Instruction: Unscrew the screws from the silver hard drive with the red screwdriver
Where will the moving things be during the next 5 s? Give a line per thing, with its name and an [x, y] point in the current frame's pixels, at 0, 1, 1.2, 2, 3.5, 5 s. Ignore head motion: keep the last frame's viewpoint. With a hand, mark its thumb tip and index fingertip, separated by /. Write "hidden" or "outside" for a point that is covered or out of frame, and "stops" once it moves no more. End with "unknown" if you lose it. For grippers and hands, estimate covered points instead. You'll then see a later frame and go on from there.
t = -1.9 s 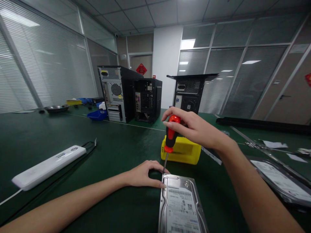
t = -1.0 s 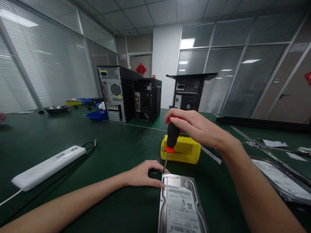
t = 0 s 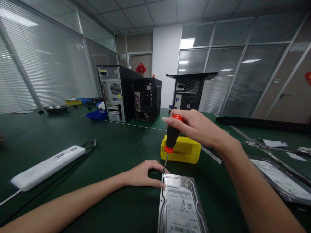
right hand: [165, 120]/[174, 130] [164, 126]/[169, 133] [160, 125]/[163, 129] [165, 118]/[159, 121] [160, 121]/[162, 124] [163, 121]/[165, 127]

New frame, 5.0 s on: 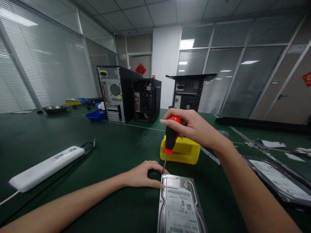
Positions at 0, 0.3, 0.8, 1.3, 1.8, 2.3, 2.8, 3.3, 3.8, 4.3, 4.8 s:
red and black screwdriver: [170, 144] [170, 143] [169, 143] [171, 143] [172, 145] [171, 144] [171, 145] [170, 145] [170, 144] [166, 144] [225, 114]
left hand: [165, 190]/[171, 176] [165, 190]/[171, 176] [160, 153]/[163, 155] [162, 147]/[160, 145] [152, 145]/[151, 142] [165, 155]/[164, 152] [166, 155]/[164, 153] [165, 156]/[165, 157] [161, 151]/[161, 153] [151, 172]/[145, 187] [159, 193]/[160, 194]
right hand: [162, 122]/[165, 128] [168, 117]/[162, 122] [162, 129]/[161, 122] [166, 128]/[165, 124] [167, 130]/[166, 125] [168, 130]/[167, 125] [168, 131]/[167, 126] [166, 130]/[166, 125] [166, 130]/[166, 125] [162, 132]/[164, 116] [233, 81]/[236, 73]

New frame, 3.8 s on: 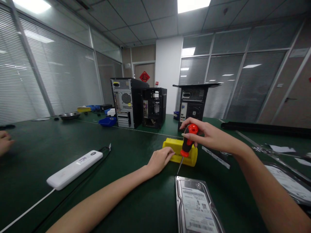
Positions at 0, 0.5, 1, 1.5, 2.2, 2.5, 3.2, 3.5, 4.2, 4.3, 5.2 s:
red and black screwdriver: [187, 148] [184, 147] [234, 123] [250, 124] [215, 145] [193, 160] [189, 163] [189, 165] [186, 166] stops
left hand: [174, 154]/[174, 156] [168, 173]/[163, 186] [177, 191]/[178, 193] [178, 197]/[183, 196] [185, 210]/[183, 205] [188, 212]/[184, 202] [187, 212]/[185, 203] [188, 212]/[186, 204] [188, 205]/[186, 199] [187, 206]/[187, 199] [178, 206]/[180, 198]
right hand: [184, 136]/[182, 131] [180, 138]/[179, 123] [238, 98]/[241, 91] [253, 99]/[261, 82] [212, 128]/[213, 117] [194, 148]/[190, 134] [186, 153]/[184, 138] [184, 156]/[183, 140] [181, 158]/[178, 143] [181, 158]/[178, 143] [180, 156]/[181, 141]

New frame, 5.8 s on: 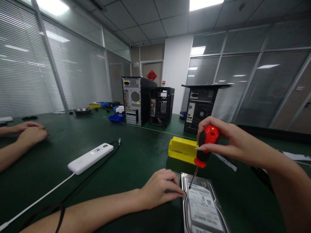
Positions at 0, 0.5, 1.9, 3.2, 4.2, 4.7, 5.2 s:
red and black screwdriver: [202, 156] [202, 158] [206, 160] [205, 162] [195, 160] stops
right hand: [200, 149]/[198, 136] [198, 150]/[196, 137] [202, 154]/[199, 139] [201, 155]/[198, 142] [190, 151]/[191, 140] stops

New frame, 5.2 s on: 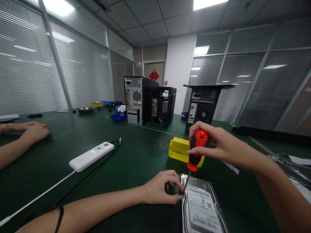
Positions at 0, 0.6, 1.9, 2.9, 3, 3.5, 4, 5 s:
left hand: [182, 202]/[184, 194] [181, 201]/[184, 194] [179, 196]/[182, 193] [182, 203]/[177, 201] [183, 201]/[178, 201] [185, 198]/[177, 204] [183, 198]/[176, 203] [183, 199]/[174, 205]
right hand: [189, 151]/[190, 140] [190, 154]/[188, 140] [184, 148]/[180, 141] [190, 142]/[180, 138] [187, 146]/[181, 140] [189, 145]/[181, 136] [189, 143]/[184, 140] [186, 137]/[186, 128]

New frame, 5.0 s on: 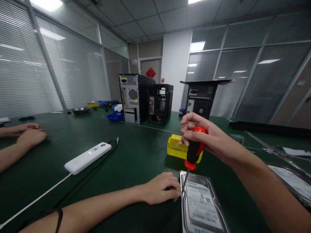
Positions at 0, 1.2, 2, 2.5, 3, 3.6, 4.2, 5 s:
left hand: [183, 196]/[174, 202] [180, 196]/[174, 202] [181, 195]/[174, 203] [180, 195]/[175, 199] [187, 198]/[183, 192] [187, 197]/[181, 193] [185, 199]/[184, 194] [177, 194]/[180, 191]
right hand: [183, 135]/[183, 125] [192, 140]/[191, 131] [187, 136]/[186, 133] [198, 152]/[191, 147] [200, 155]/[190, 142] [194, 151]/[185, 138] [193, 147]/[185, 139] [185, 149]/[182, 140]

